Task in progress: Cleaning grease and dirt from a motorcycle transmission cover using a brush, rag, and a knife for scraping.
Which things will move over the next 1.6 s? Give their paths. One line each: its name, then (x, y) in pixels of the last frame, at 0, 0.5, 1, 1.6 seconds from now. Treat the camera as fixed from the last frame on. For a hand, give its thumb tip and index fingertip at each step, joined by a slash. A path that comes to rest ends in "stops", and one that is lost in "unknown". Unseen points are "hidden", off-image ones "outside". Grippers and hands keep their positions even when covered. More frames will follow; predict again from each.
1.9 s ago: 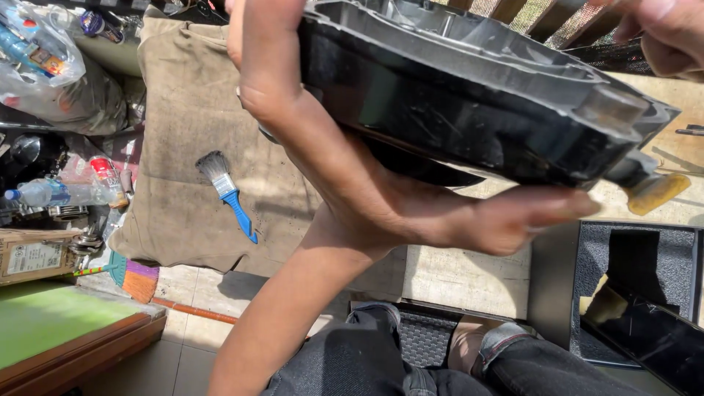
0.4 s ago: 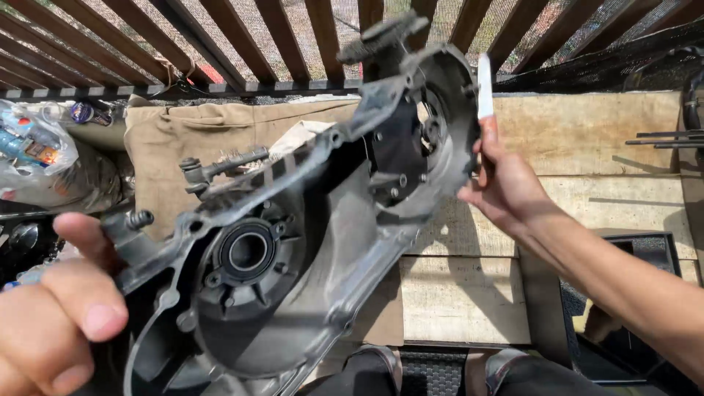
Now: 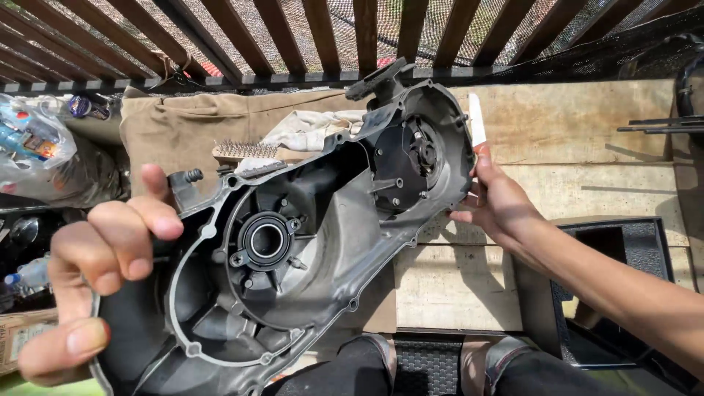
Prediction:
motorcycle transmission cover: (313, 225) (345, 216) (382, 213) (390, 213)
knife with orange handle: (480, 143) (463, 200) (430, 233) (432, 276)
left hand: (77, 328)/(101, 301) (170, 332)/(166, 310) (239, 337)/(237, 340) (276, 342)/(246, 387)
right hand: (486, 152)/(469, 169) (485, 220)/(477, 212) (463, 266)/(434, 218) (473, 293)/(439, 255)

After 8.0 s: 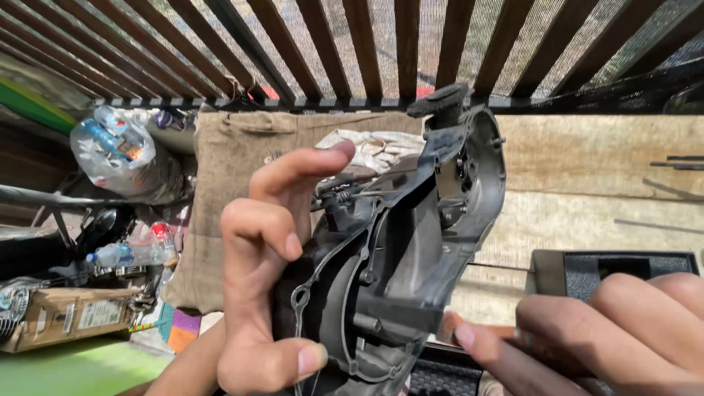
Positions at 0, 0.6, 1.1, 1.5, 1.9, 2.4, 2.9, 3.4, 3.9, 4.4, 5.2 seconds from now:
motorcycle transmission cover: (401, 242) (378, 245) (352, 251) (352, 256) (345, 257) (350, 248) (361, 234) (365, 242) (362, 246) (372, 238) (336, 258)
knife with orange handle: (445, 323) (480, 280) (506, 281) (520, 281) (532, 281) (542, 248) (550, 234) (462, 252) (438, 269) (429, 247) (554, 175)
left hand: (317, 344)/(296, 250) (298, 383)/(290, 297) (275, 391)/(280, 298) (285, 392)/(292, 304) (277, 393)/(292, 307) (282, 389)/(292, 307) (289, 380)/(293, 298) (281, 370)/(280, 285) (282, 386)/(287, 286) (281, 383)/(284, 293) (247, 321)/(233, 235)
right hand: (497, 359)/(455, 343) (568, 323)/(504, 294) unknown

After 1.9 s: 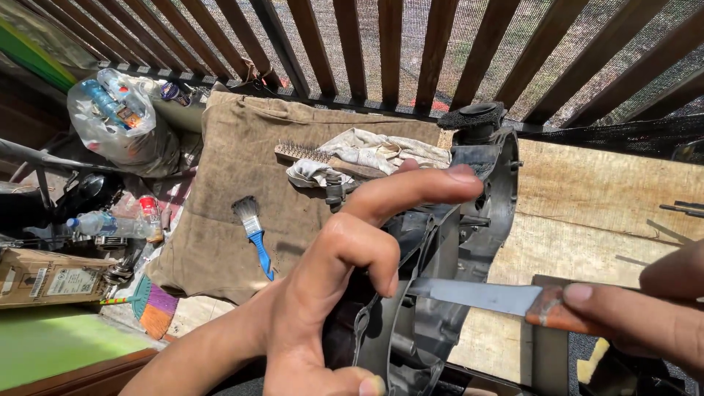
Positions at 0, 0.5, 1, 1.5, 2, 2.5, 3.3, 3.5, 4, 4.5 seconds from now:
motorcycle transmission cover: (435, 253) (439, 246) (450, 234) (456, 242) (457, 245) (461, 239) (413, 253) (386, 235) (376, 230) (370, 232)
knife with orange handle: (539, 305) (549, 274) (578, 262) (508, 266) (483, 279) (479, 257) (585, 207) (588, 165) (559, 171) (524, 151)
left hand: (366, 373)/(373, 295) (367, 370)/(373, 295) (374, 362)/(376, 285) (370, 352)/(365, 272) (376, 367)/(374, 274) (371, 364)/(367, 280) (325, 302)/(313, 217) (246, 253)/(248, 199) (211, 274)/(233, 231) (219, 269)/(253, 236)
right hand: (611, 305)/(648, 295) (625, 276)/(639, 287) (668, 274)/(638, 235) (562, 296)/(541, 243) (552, 296)/(516, 244) (555, 280)/(502, 227) (636, 226)/(616, 194) (628, 181)/(628, 195) (566, 189)/(562, 201) (531, 165)/(513, 171)

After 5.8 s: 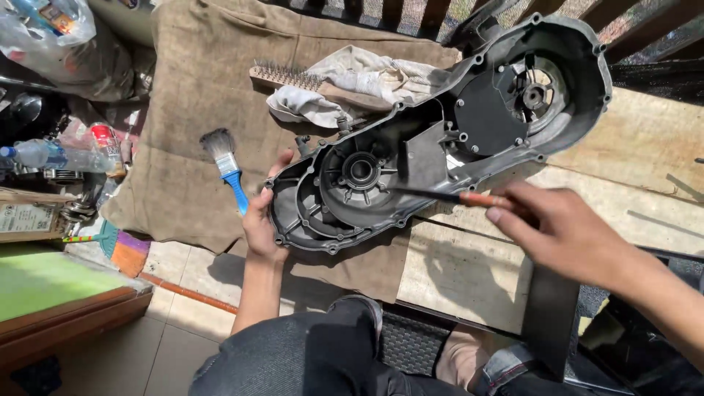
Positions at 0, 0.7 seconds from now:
knife with orange handle: (462, 198) (416, 276)
left hand: (270, 195)/(292, 153) (274, 204)/(297, 168)
right hand: (494, 215)/(495, 203) (470, 340)/(430, 282)

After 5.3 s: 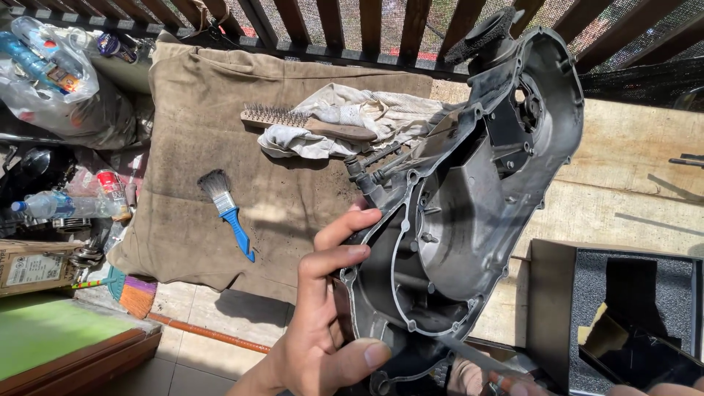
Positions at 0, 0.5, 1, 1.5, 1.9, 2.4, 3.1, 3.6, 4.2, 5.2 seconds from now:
motorcycle transmission cover: (468, 192) (465, 194) (465, 197) (462, 194) (453, 199) (451, 202) (447, 197) (426, 186) (422, 187) (423, 176)
knife with orange handle: hidden hidden hidden (456, 350) (446, 341) (445, 356) (439, 359) (464, 234) (416, 217) (431, 216)
left hand: (380, 347)/(365, 245) (377, 350)/(365, 252) (371, 347)/(360, 248) (370, 346)/(360, 250) (361, 339)/(347, 245) (352, 332)/(337, 244) (347, 332)/(337, 251) (297, 290)/(289, 245) (275, 271)/(283, 243) (393, 336)/(396, 314)

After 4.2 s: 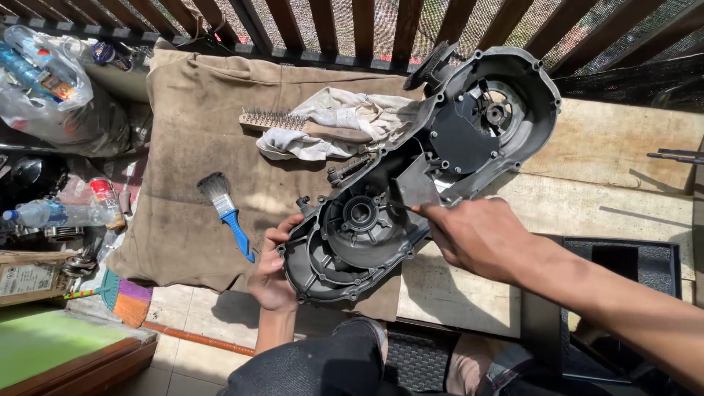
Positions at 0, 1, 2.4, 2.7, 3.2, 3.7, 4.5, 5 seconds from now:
knife with orange handle: (411, 208) (427, 206) (402, 183) (404, 184) (405, 180) (407, 183) (405, 185) (405, 180)
left hand: (275, 265)/(282, 237) (393, 324)/(394, 304) (409, 319)/(406, 308) (409, 316)/(407, 305) (412, 316)/(409, 303) (413, 321)/(411, 308) (411, 321)/(409, 309) (405, 327)/(402, 314)
right hand: (442, 231)/(439, 218) (447, 212)/(428, 206) (437, 214)/(412, 173) (440, 220)/(417, 175) (440, 217)/(423, 178) (437, 215)/(418, 175) (441, 222)/(420, 177) (435, 225)/(424, 176)

